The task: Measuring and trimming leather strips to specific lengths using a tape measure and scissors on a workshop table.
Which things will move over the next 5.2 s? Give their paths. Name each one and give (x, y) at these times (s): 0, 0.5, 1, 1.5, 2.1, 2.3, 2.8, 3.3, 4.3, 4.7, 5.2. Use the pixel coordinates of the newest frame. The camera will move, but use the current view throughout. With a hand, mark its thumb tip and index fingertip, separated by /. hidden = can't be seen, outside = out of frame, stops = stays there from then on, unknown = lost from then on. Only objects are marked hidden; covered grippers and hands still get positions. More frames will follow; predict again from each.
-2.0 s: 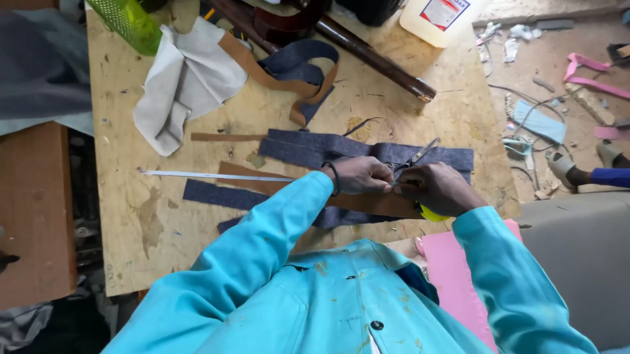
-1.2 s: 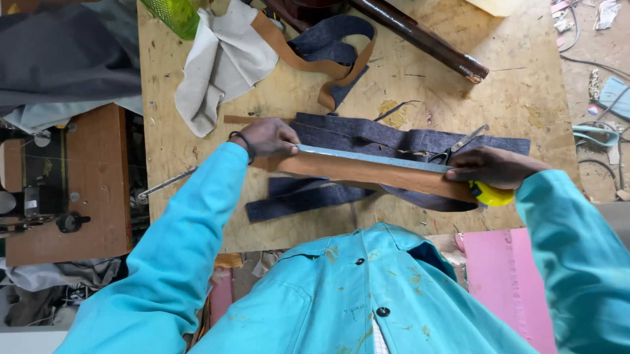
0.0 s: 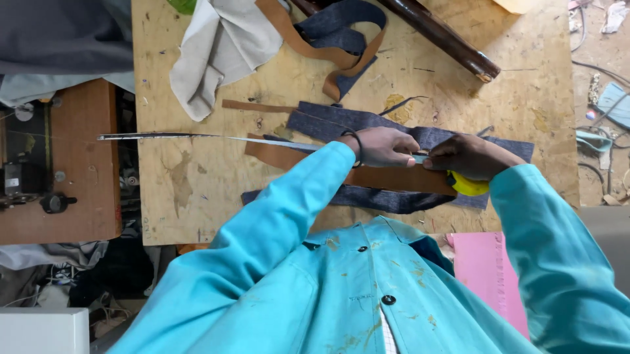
yellow tape measure: (469, 184) (442, 198) (467, 213) (428, 223) (385, 217) (391, 216) (464, 222) (485, 223) (441, 234) (438, 237) (435, 233)
tan and navy leather strip: (394, 180) (397, 189) (354, 177) (330, 176) (316, 175) (314, 173) (343, 171) (347, 161) (337, 156) (330, 155) (319, 77)
left hand: (416, 163)/(418, 151) (398, 170)/(401, 168) (290, 132)/(291, 131) (276, 135)/(274, 133) (270, 137)/(270, 132) (259, 130)/(262, 126) (270, 125)/(269, 127) (258, 116)/(258, 110) (296, 147)/(295, 148) (310, 170)/(293, 139) (282, 27)/(279, 40)
right hand: (424, 163)/(430, 173) (407, 173)/(407, 180) (428, 203)/(440, 208) (400, 209)/(403, 196) (375, 205)/(372, 190) (379, 205)/(377, 194) (427, 196)/(438, 207) (450, 196)/(457, 207) (410, 207)/(412, 213) (426, 216)/(426, 231) (422, 197)/(418, 212)

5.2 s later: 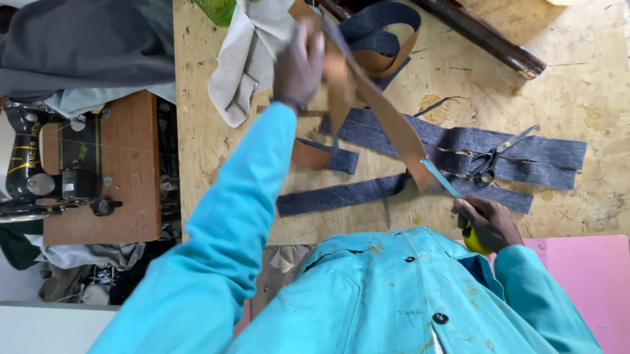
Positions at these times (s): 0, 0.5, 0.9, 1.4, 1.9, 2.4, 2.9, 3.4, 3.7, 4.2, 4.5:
yellow tape measure: (474, 239) (467, 233) (470, 239) (459, 221) (466, 238) (453, 242) (445, 210) (605, 143) (436, 170) (531, 185) (571, 184)
tan and navy leather strip: (359, 84) (370, 63) (362, 88) (364, 43) stops
tan and navy leather strip: (384, 187) (384, 187) (384, 187) (384, 187) (412, 184) (413, 198) (424, 157) (448, 73) (454, 99) (434, 150) (446, 144)
left hand: (320, 38)/(316, 50) (367, 12)/outside (356, 163)/(343, 155) (344, 56)/(325, 33) (408, 188)/(405, 177) (412, 193)/(410, 191) (406, 143)/(403, 152) (310, 82)/(316, 89) (402, 139)/(408, 134) (352, 149)/(341, 151) (341, 147)/(340, 143)
right hand: (460, 201)/(455, 217) (453, 192)/(450, 208) (457, 198)/(454, 216) (458, 181)/(452, 197) (456, 199)/(457, 210) (437, 208)/(440, 212) (418, 178)/(427, 174) (597, 85)/outside (411, 131)/(412, 106) (504, 148)/(505, 145) (551, 141)/(553, 144)

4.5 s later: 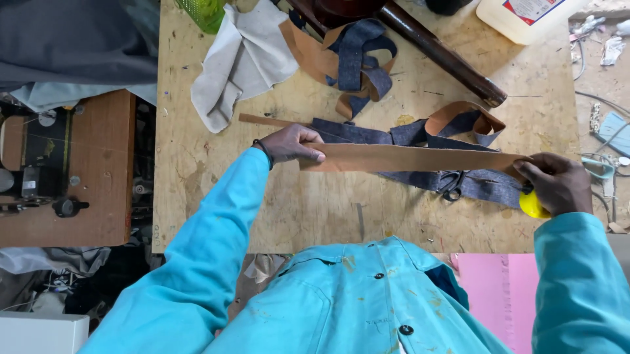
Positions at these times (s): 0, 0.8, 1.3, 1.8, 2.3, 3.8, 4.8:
yellow tape measure: (533, 203) (401, 207) (404, 212) (417, 208) (402, 223) (392, 206) (475, 211)
tan and navy leather strip: (423, 159) (445, 162) (454, 164) (449, 164) (441, 167) (446, 170) (380, 183)
left hand: (325, 157)/(324, 153) (395, 175)/(401, 172) (401, 183)/(403, 176) (369, 152)/(371, 151) (374, 157)/(375, 155) (335, 162)/(318, 176) (245, 127)/(247, 130)
right hand: (516, 163)/(518, 166) (386, 170)/(415, 117) (392, 166)/(401, 139) (409, 189)/(420, 180) (398, 187)/(395, 200) (366, 182)/(355, 142) (435, 193)/(442, 203)

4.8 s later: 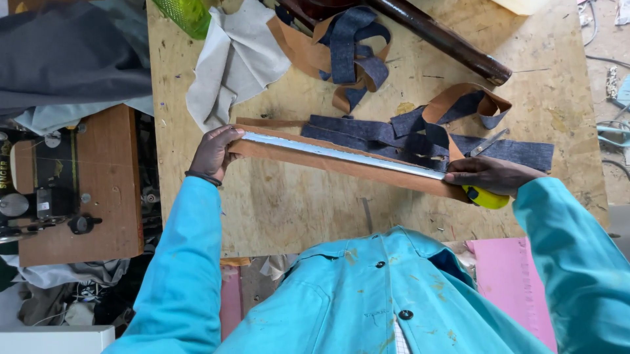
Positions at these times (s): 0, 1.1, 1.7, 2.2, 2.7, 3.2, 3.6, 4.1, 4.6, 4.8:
yellow tape measure: (486, 197) (419, 223) (469, 189) (492, 199) (494, 203) (513, 208) (483, 203) (444, 210) (429, 209) (448, 207)
tan and navy leather strip: (384, 176) (410, 157) (361, 170) (372, 165) (367, 160) (375, 161) (394, 174) (391, 191) (362, 189) (357, 180)
left hand: (243, 130)/(245, 133) (374, 192)/(372, 191) (267, 138)/(266, 142) (267, 125)/(268, 127) (261, 115)/(261, 117) (251, 113)/(251, 114) (371, 146)/(376, 121) (408, 178)/(409, 177) (340, 169)/(340, 167) (320, 160)/(321, 155)
right hand: (443, 180)/(451, 190) (386, 205)/(386, 199) (429, 175)/(430, 175) (453, 178)/(469, 185) (456, 182)/(468, 186) (478, 181)/(489, 190) (449, 176)/(450, 180) (418, 187)/(414, 178) (402, 195)/(404, 197) (414, 192)/(415, 193)

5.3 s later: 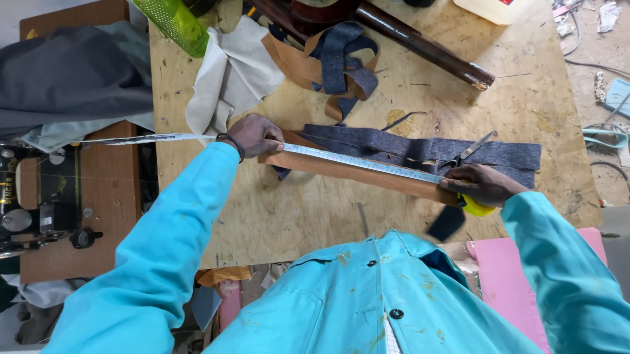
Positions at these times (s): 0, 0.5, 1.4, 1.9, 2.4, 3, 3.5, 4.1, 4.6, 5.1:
yellow tape measure: (475, 205) (483, 211) (450, 216) (477, 213) (468, 214) (502, 226) (402, 216) (428, 230) (420, 219) (423, 234)
tan and navy leather strip: (359, 175) (368, 178) (393, 187) (376, 171) (333, 163) (321, 172) (293, 156) (299, 156) (271, 125) (278, 64)
left hand: (283, 146)/(283, 147) (291, 148)/(293, 141) (386, 162)/(393, 161) (347, 144)/(350, 142) (358, 151)/(362, 150) (317, 162)/(324, 160) (372, 187)/(373, 177) (330, 184)/(327, 168) outside (320, 142)/(310, 123)
right hand: (442, 184)/(450, 193) (451, 184)/(455, 193) (424, 191)/(426, 199) (448, 192)/(452, 202) (437, 191)/(438, 199) (476, 194)/(478, 211) (378, 196)/(381, 195) (408, 200)/(410, 200) (400, 191)/(402, 192) (405, 203)/(408, 205)

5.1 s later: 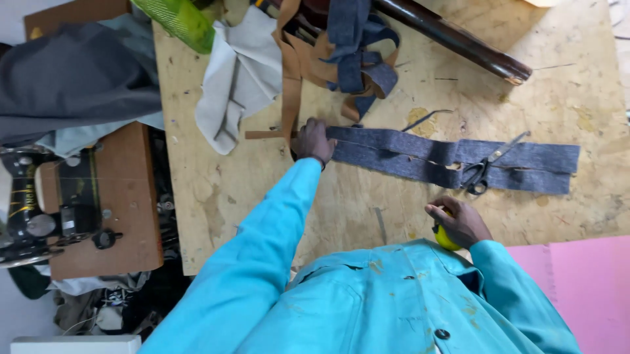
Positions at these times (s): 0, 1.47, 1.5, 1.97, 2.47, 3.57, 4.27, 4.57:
yellow tape measure: (446, 238) (430, 223) (434, 221) (483, 148) hidden (419, 235) (442, 240) (441, 235)
tan and navy leather strip: (433, 173) (404, 183) (405, 179) (420, 104) (441, 153) (388, 100) (391, 102) (394, 104)
left hand: (336, 139)/(326, 119) (393, 166)/(393, 191) (394, 169)/(394, 192) (378, 88)/(384, 88) (140, 76)/(151, 55) (414, 211)/(417, 205) (386, 181)/(384, 173) (392, 187)/(387, 170)
right hand: (428, 206)/(430, 206) (411, 192)/(410, 197) (417, 187)/(416, 192) (493, 90)/(487, 101) unknown

